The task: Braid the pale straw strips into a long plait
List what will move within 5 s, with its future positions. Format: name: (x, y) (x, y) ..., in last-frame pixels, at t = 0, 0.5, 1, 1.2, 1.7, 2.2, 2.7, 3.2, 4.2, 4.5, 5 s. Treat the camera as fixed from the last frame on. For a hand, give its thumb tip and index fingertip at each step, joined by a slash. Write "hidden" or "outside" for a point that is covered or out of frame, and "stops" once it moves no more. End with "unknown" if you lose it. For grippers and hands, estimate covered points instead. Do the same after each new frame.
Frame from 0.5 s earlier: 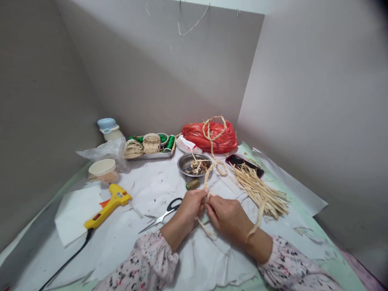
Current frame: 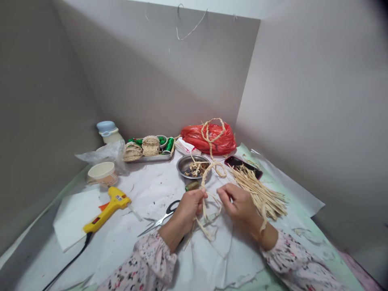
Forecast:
single pale straw strip: hidden hidden (243, 176) (241, 178) (236, 187) (237, 190) (256, 180) (255, 191) (282, 212) (281, 212) (276, 212)
right hand: (220, 191)/(221, 200) (244, 189)/(241, 191) (239, 170)/(239, 170) (236, 176)/(237, 173) (233, 188)/(235, 191) (235, 190)/(235, 195) (252, 182)/(249, 184) (243, 187)/(246, 193) (237, 189)/(239, 192) (239, 186)/(239, 188) (227, 191)/(226, 192)

